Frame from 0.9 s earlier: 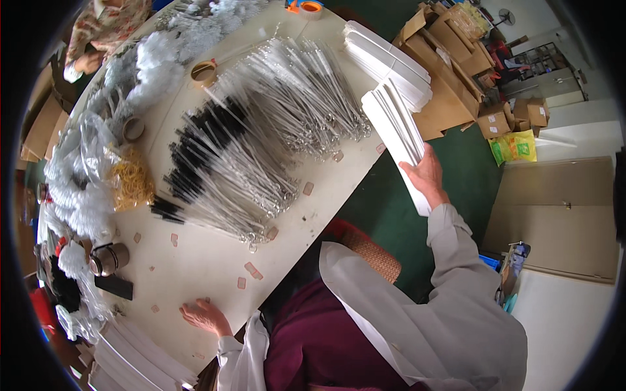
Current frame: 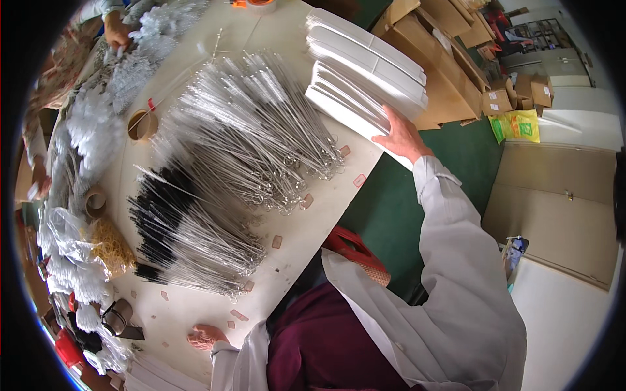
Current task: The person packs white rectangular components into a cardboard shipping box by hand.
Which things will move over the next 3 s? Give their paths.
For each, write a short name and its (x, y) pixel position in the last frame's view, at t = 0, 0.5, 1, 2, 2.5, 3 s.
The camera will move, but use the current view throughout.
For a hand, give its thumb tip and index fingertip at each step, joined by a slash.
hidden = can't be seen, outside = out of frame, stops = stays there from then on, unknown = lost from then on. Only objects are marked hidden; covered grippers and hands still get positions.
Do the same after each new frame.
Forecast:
right hand: (376, 136)/(386, 106) (374, 133)/(382, 98) (366, 128)/(387, 92) (357, 126)/(379, 92) (350, 137)/(366, 105) (349, 153)/(352, 132)

